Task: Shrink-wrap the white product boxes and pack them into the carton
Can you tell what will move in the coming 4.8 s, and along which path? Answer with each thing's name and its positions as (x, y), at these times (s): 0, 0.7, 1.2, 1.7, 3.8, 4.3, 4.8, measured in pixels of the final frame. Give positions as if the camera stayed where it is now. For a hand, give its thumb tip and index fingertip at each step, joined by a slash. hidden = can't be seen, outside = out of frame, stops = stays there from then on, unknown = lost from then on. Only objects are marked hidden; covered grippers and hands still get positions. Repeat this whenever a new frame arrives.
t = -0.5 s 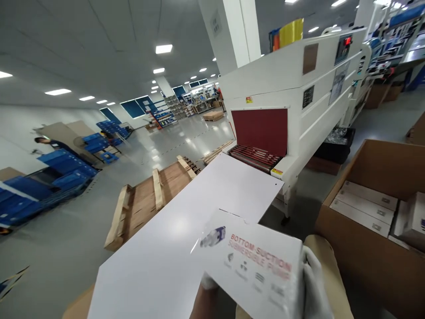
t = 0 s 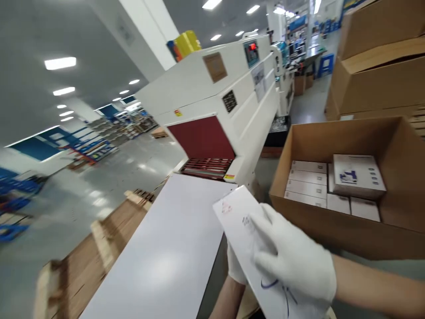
white shrink-wrapped pump box: (256, 253) (325, 166) (307, 173) hidden (304, 171) stops
right hand: (263, 251)/(249, 219) (336, 155)/(331, 158) (312, 162)/(310, 165) unknown

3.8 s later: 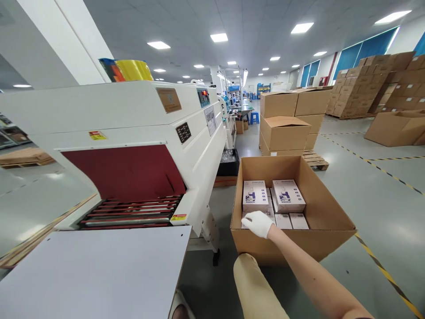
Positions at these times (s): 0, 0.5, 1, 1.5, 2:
white shrink-wrapped pump box: hidden (130, 209) (130, 209) (127, 226) outside
right hand: (244, 219)/(248, 228) (236, 224)/(240, 231) (236, 230)/(236, 228) (120, 223)/(134, 214) outside

